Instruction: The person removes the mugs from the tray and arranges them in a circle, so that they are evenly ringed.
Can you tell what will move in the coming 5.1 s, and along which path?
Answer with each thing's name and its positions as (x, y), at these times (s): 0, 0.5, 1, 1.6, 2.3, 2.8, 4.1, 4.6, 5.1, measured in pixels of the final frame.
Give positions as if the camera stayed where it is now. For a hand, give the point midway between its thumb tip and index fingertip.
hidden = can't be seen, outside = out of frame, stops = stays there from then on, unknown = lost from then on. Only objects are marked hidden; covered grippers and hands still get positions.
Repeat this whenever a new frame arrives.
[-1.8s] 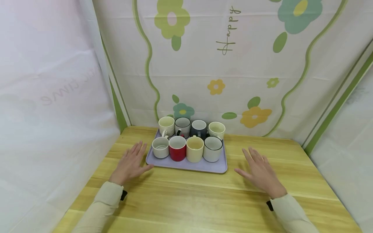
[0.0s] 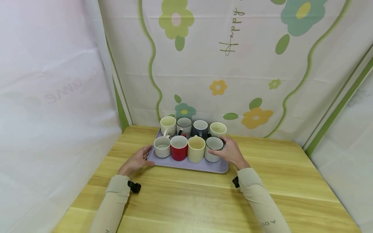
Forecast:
white mug with black rim and handle: (214, 149) (214, 150) (216, 153) (232, 157) (261, 143) stops
right hand: (213, 144) (213, 147) (217, 149) (235, 152) (266, 138) (268, 138) (264, 135) (233, 139) (205, 144)

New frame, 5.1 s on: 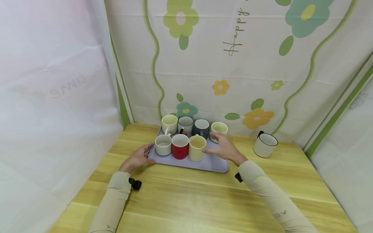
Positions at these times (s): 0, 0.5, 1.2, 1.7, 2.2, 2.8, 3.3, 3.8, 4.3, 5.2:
yellow mug: (197, 148) (197, 148) (200, 150) (209, 154) (227, 154) (247, 152) (249, 153) (249, 154) (252, 151) (253, 149)
right hand: (206, 143) (197, 145) (199, 146) (209, 150) (228, 150) (249, 147) (252, 148) (252, 148) (256, 151) (245, 138)

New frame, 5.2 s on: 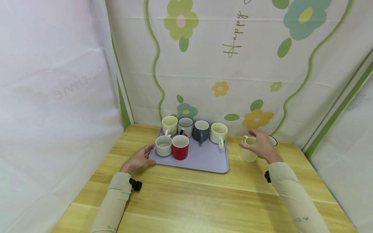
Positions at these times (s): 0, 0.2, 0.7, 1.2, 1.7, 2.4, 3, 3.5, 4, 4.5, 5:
red mug: (180, 148) (180, 148) (180, 148) (180, 148) (181, 148) (200, 151) (241, 170) (279, 170) (288, 161) stops
right hand: (245, 139) (230, 137) (194, 139) (179, 143) (180, 144) (199, 148) (241, 166) (280, 167) (291, 158) (291, 157) (296, 159)

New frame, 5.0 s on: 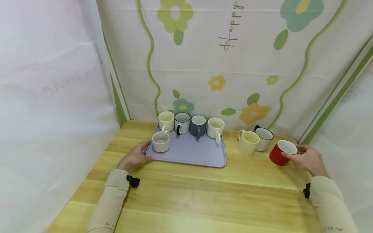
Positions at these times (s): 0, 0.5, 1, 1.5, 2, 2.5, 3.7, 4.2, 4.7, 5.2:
short off-white mug: (161, 142) (161, 142) (161, 142) (161, 142) (161, 142) (161, 142) (164, 143) (189, 143) (247, 149) (307, 155)
right hand: (292, 152) (290, 147) (287, 144) (263, 132) (208, 133) (167, 140) (163, 141) (188, 144) (247, 150) (310, 155)

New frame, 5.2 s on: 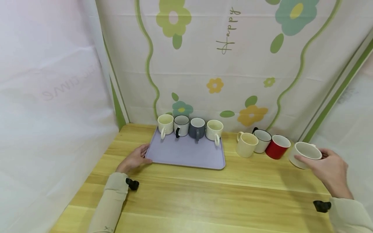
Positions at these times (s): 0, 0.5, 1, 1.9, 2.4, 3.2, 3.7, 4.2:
short off-white mug: (305, 155) (300, 161) (294, 163) (292, 162) stops
right hand: (307, 155) (307, 161) (300, 163) (297, 162) (286, 150) (223, 139) (215, 138) (217, 137)

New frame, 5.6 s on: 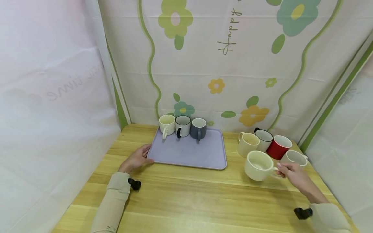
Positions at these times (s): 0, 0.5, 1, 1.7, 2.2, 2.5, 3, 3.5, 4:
cream mug with large loop handle: (259, 166) (294, 175) (296, 177) stops
dark gray mug: (199, 128) (199, 128) (199, 128) (199, 128) (199, 128) (199, 128) (199, 128) (199, 129) (200, 140)
right hand: (280, 170) (318, 182) (318, 185) (322, 174) (272, 154) (237, 145) (204, 137) (196, 136) (205, 140)

